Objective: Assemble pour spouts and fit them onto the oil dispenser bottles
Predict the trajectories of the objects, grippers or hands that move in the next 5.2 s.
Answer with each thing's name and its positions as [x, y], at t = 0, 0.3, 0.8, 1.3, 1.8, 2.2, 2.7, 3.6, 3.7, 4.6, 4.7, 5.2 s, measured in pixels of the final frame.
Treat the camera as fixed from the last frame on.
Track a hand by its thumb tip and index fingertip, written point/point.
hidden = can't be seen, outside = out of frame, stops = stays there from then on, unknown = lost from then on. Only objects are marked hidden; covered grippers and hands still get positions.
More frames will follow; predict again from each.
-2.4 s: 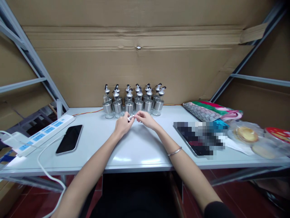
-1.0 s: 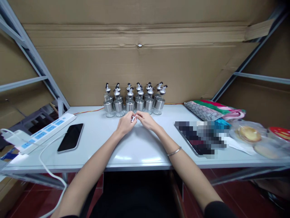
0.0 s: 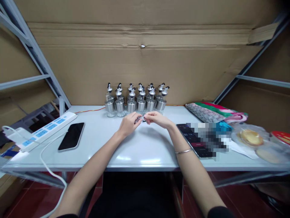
left hand: [141, 119]/[141, 118] [141, 120]/[142, 119] [141, 120]/[141, 119] [139, 116]/[135, 116] [142, 121]/[141, 114] [143, 121]/[141, 115] [145, 122]/[141, 116] [144, 122]/[139, 121] [144, 121]/[138, 122] [138, 117]/[136, 124] [139, 118]/[136, 123] [140, 121]/[138, 115]
right hand: [144, 116]/[147, 121] [148, 125]/[148, 127] [149, 128]/[148, 129] [140, 117]/[140, 120] [141, 111]/[143, 114] [141, 111]/[143, 116] [141, 112]/[142, 119] [140, 113]/[143, 122] [140, 113]/[143, 122] [137, 118]/[142, 123] [140, 113]/[142, 121] [139, 113]/[140, 116]

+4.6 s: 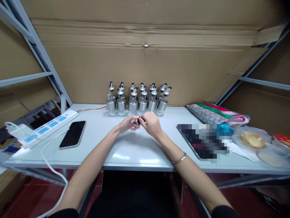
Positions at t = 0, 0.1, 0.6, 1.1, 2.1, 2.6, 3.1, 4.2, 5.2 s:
silver pour spout: [135, 121] [137, 120] [138, 117] [134, 114] stops
round black spout collar: [138, 121] [140, 118] [141, 117] [138, 113] stops
left hand: [140, 117]/[138, 124] [141, 118]/[138, 123] [142, 121]/[140, 115] [140, 115]/[137, 117] stops
right hand: [139, 118]/[143, 124] [142, 113]/[144, 121] [141, 113]/[142, 116] [139, 113]/[139, 114] [141, 117]/[141, 111] [139, 116]/[140, 118] [138, 119]/[139, 118] [139, 117]/[140, 116] [140, 116]/[141, 111]

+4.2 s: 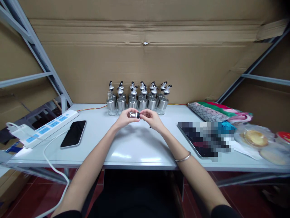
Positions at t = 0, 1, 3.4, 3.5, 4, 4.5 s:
round black spout collar: [138, 115] [138, 114] [136, 132] stops
right hand: [139, 116]/[140, 115] [140, 115]/[141, 110] [146, 121]/[145, 120] [146, 122]/[144, 120] [147, 122]/[144, 121] [134, 115]/[132, 110]

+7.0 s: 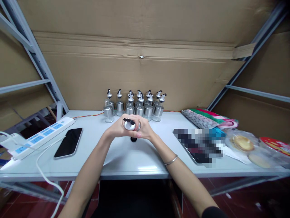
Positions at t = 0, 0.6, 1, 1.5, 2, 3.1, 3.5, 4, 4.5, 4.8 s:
silver pour spout: [130, 124] [116, 109] [114, 108] [122, 114] [120, 112] [128, 120] [132, 120] stops
glass oil bottle with steel sleeve: [135, 126] [137, 138] [130, 130] [122, 129] [121, 123] [120, 110] stops
black spout lever: [129, 121] [112, 106] [110, 105] [122, 112] [120, 110] [129, 118] [135, 117] [136, 119] [140, 122] [142, 125]
left hand: [144, 137]/[132, 132] [130, 110]/[123, 113] [123, 103]/[120, 108] [128, 110]/[123, 114] [122, 110]/[122, 106] [129, 122]/[129, 114] [129, 122]/[134, 115] [129, 122]/[134, 119] stops
right hand: [128, 131]/[128, 120] [141, 135]/[125, 140] [129, 131]/[122, 130] [118, 137]/[120, 127] [128, 123]/[129, 114] [137, 115]/[137, 112] [138, 114]/[137, 116] [132, 119]/[134, 120] [138, 115]/[135, 121] [144, 113]/[142, 118]

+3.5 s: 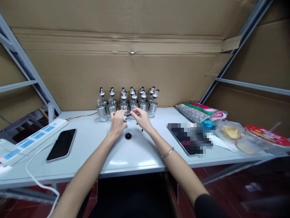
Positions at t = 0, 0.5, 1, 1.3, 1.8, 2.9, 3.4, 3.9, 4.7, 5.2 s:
silver pour spout: [126, 117] [127, 118] [128, 118] [128, 117] [127, 117] [127, 117] [126, 120] [128, 122] [137, 128] [135, 127]
black spout lever: [128, 115] [130, 116] [135, 120] [137, 122] [141, 124] [140, 124] [140, 124] [139, 124] hidden hidden
left hand: [123, 120]/[128, 113] [123, 120]/[128, 116] [123, 121]/[128, 119] [121, 121]/[127, 118] [122, 121]/[127, 118] [121, 122]/[127, 119] [122, 122]/[127, 120] [123, 125]/[128, 123] [131, 131]/[136, 130] [129, 130]/[135, 128]
right hand: [131, 112]/[130, 114] [126, 117]/[128, 117] [131, 112]/[129, 118] [138, 110]/[136, 115] [142, 123]/[140, 123] [140, 122]/[139, 124] [142, 122]/[138, 123] [141, 123]/[137, 124] stops

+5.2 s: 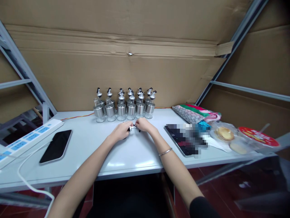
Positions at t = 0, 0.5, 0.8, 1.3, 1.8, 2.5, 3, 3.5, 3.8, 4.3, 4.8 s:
silver pour spout: [132, 128] [131, 127] [131, 127] [129, 121] [130, 121] [128, 121] [128, 120] [128, 120] [129, 119] [128, 119] [129, 121]
left hand: [126, 131]/[132, 129] [126, 130]/[131, 128] [125, 130]/[131, 128] [127, 125]/[129, 121] [136, 125]/[132, 119] [130, 121]/[130, 120] [130, 121]/[129, 120] [129, 121]/[129, 119] [128, 120]/[130, 118] [128, 119]/[129, 118] [130, 124]/[130, 123]
right hand: [137, 124]/[136, 126] [137, 127]/[137, 130] [137, 130]/[138, 134] [132, 120]/[132, 122] [131, 117]/[133, 122] [130, 119]/[133, 122] [130, 118]/[133, 121] [129, 117]/[133, 122] [132, 117]/[131, 121] [130, 119]/[126, 117] [131, 122]/[131, 123]

